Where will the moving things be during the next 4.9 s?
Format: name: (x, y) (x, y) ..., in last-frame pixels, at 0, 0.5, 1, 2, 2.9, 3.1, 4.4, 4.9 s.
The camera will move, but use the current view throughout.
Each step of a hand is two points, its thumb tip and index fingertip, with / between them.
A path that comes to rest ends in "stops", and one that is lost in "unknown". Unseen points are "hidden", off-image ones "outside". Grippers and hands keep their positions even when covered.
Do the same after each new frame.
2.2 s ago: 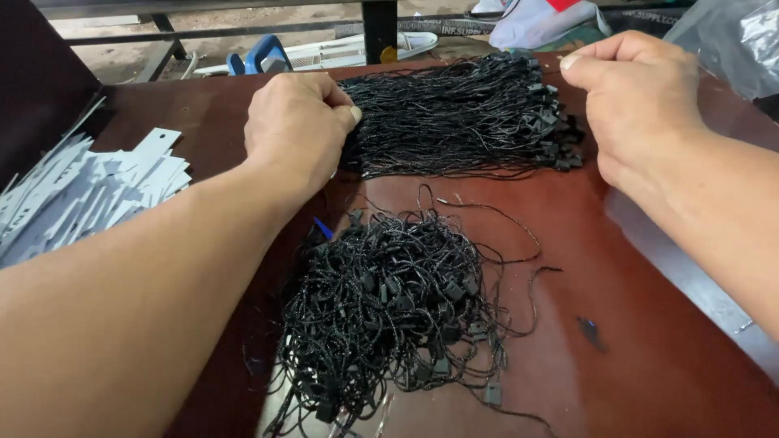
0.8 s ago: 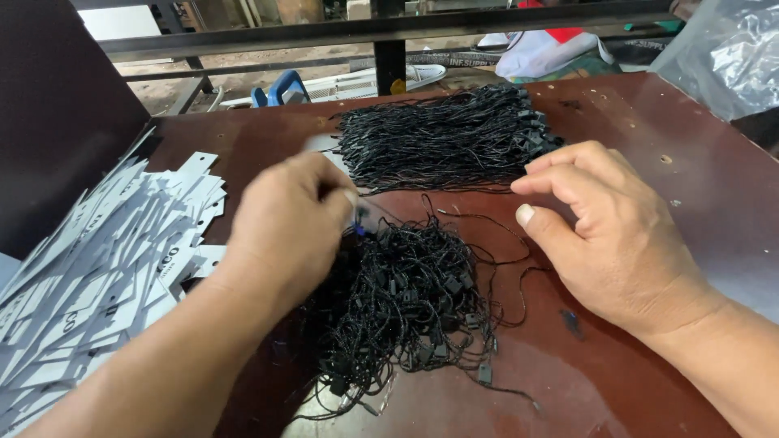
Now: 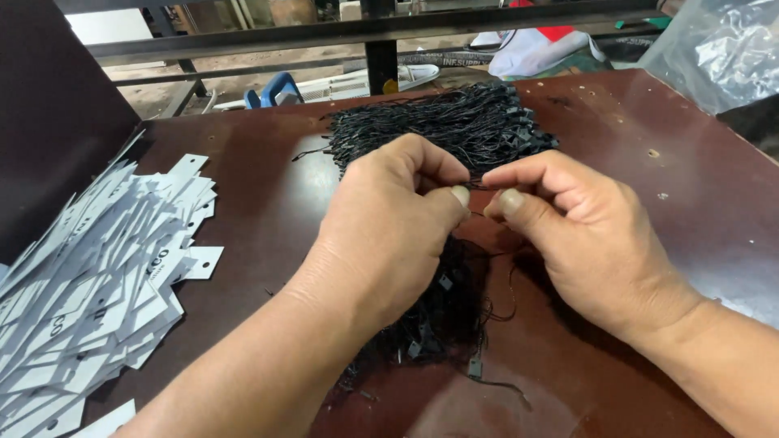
tangled pile of black tag strings: (414, 310) (420, 314) (414, 314) (386, 304) (383, 301) (371, 299) stops
black tag string: (477, 212) (478, 212) (469, 226) (552, 157) (567, 168) (530, 178) (442, 98) (442, 113)
left hand: (452, 197)/(465, 191) (448, 220)/(455, 190) (454, 225)/(470, 196) (408, 234)/(386, 265) (371, 206)/(366, 195) (522, 144)/(456, 104) (346, 115)/(345, 110) (351, 120)/(358, 145)
right hand: (505, 200)/(486, 184) (495, 217)/(489, 211) (475, 224)/(476, 232) (607, 133)/(614, 128) (595, 149)/(582, 145) (505, 171)/(519, 173) (544, 89)/(547, 93) (533, 105)/(532, 104)

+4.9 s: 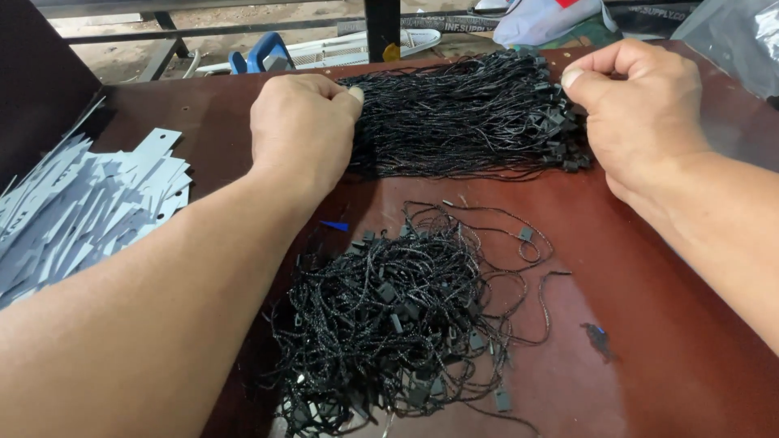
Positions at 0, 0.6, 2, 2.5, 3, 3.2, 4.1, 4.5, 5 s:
black tag string: (463, 88) (471, 72) (481, 73) (463, 93) hidden hidden hidden hidden hidden
black tag string: (497, 231) (497, 231) (497, 231) (497, 231) (497, 231) (490, 226) (501, 115) (465, 81) (465, 92)
left hand: (352, 93)/(360, 124) (344, 100)/(350, 92) (368, 81)/(362, 99) (363, 108)/(363, 122) (323, 114)/(315, 90) (402, 121)/(395, 104) (380, 123)/(386, 162) (342, 90)/(349, 115) (354, 105)/(351, 102)
right hand: (570, 81)/(570, 80) (606, 78)/(583, 59) (594, 61)/(599, 55) (565, 78)/(561, 77) (544, 171)/(526, 165) (536, 232)/(517, 224) (628, 88)/(637, 88) (587, 74)/(589, 82) (593, 78)/(572, 71)

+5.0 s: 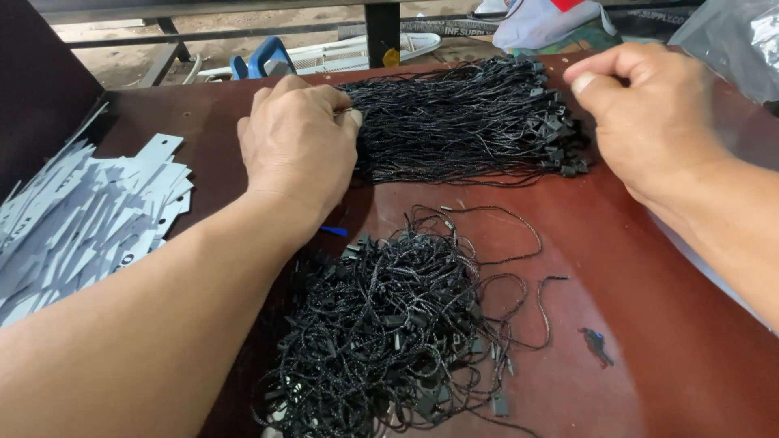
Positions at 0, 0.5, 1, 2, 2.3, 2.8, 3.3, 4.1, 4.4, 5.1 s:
tangled pile of black tag strings: (380, 331) (426, 328) (408, 337) (449, 346) (458, 337) (475, 348) (476, 363) (434, 336) stops
black tag string: hidden hidden hidden (500, 260) (528, 234) (536, 245) (605, 176) (532, 199) (490, 191) (549, 66)
left hand: (352, 111)/(349, 108) (431, 264)/(409, 274) (415, 246)/(404, 251) (431, 235)/(443, 219) (430, 234)/(440, 210) (488, 259)/(458, 214) (509, 238)/(525, 281) (421, 214)/(425, 225) (342, 185)/(335, 201) (498, 112)/(499, 132)
right hand: (588, 84)/(568, 77) (506, 269)/(511, 274) (609, 226)/(595, 211) (528, 260)/(516, 254) (568, 227)/(549, 218) (570, 228)/(553, 230) (683, 104)/(696, 102) (642, 191)/(627, 203) (645, 191)/(630, 206) (596, 19)/(588, 14)

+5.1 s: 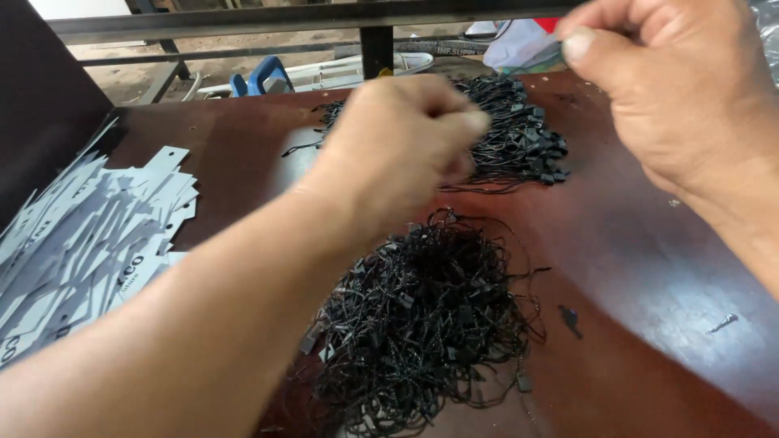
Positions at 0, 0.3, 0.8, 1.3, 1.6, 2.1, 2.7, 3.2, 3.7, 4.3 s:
black tag string: (526, 83) (456, 102) (456, 117) hidden hidden hidden hidden hidden hidden hidden
left hand: (482, 121)/(484, 140) (344, 123)/(342, 135) (360, 125)/(360, 134) (369, 152)/(385, 150) (415, 221)/(425, 218) (415, 225)/(410, 232) (417, 235)/(391, 246) (396, 223)/(391, 226) (388, 230)/(409, 230) (393, 231)/(408, 221)
right hand: (566, 43)/(559, 39) (572, 85)/(573, 91) (548, 103)/(544, 103) (581, 131)/(572, 98) (528, 211)/(515, 179) (524, 210)/(513, 190) (522, 206)/(511, 192) stops

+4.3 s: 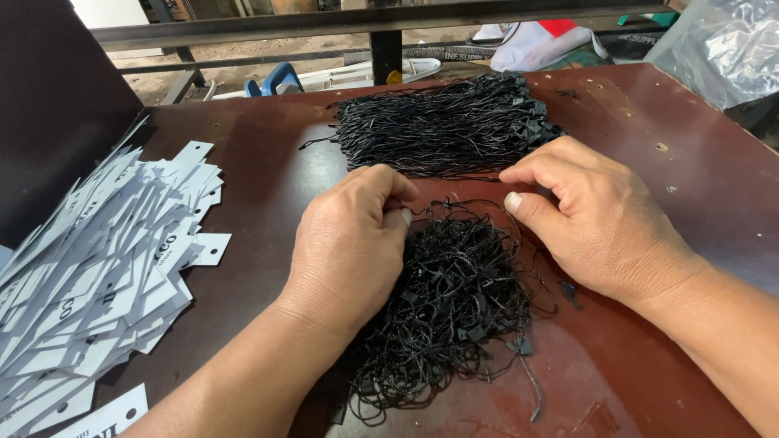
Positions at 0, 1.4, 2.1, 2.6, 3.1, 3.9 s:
black tag string: hidden (536, 114) (516, 149) (469, 141) (456, 99) hidden
left hand: (397, 215)/(411, 206) (469, 157)/(468, 183) (447, 156)/(445, 166) (359, 143)/(354, 163) (358, 113)/(358, 124) (403, 173)/(385, 199)
right hand: (517, 195)/(506, 183) (598, 59)/(605, 50) (593, 138)/(593, 132) (584, 126)/(585, 131) (551, 84)/(553, 82) (552, 149)/(535, 131)

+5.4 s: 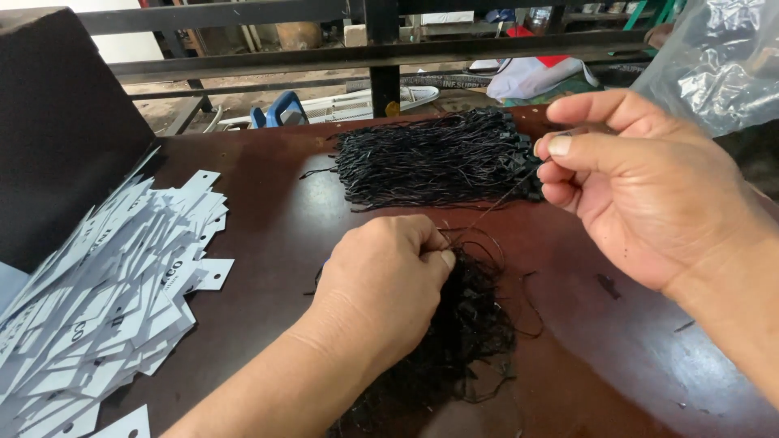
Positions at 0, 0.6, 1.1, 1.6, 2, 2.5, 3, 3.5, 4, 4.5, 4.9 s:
tangled pile of black tag strings: (432, 328) (413, 328) (408, 331) (417, 338) (417, 328) (411, 326) (431, 343) (418, 339) stops
black tag string: (502, 201) (495, 207) (477, 195) (487, 213) (511, 193) (493, 194) (504, 232) (486, 192) (430, 212) (446, 176) (447, 138)
left hand: (442, 258)/(441, 275) (416, 215)/(416, 222) (412, 197)/(413, 215) (401, 264)/(398, 272) (467, 166)/(444, 196) (411, 205)/(410, 233) (392, 271)/(394, 288) (421, 203)/(420, 226) (334, 204)/(343, 221) (351, 172)/(347, 194) (356, 144)/(359, 153)
right hand: (553, 146)/(557, 111) (574, 185)/(559, 185) (551, 181)/(536, 201) (574, 165)/(552, 166) (568, 196)/(563, 187) (580, 184)/(574, 177) (612, 176)/(613, 168) (549, 170)/(551, 157) (528, 216)/(530, 220) (550, 172)/(548, 172) (535, 128)/(531, 125)

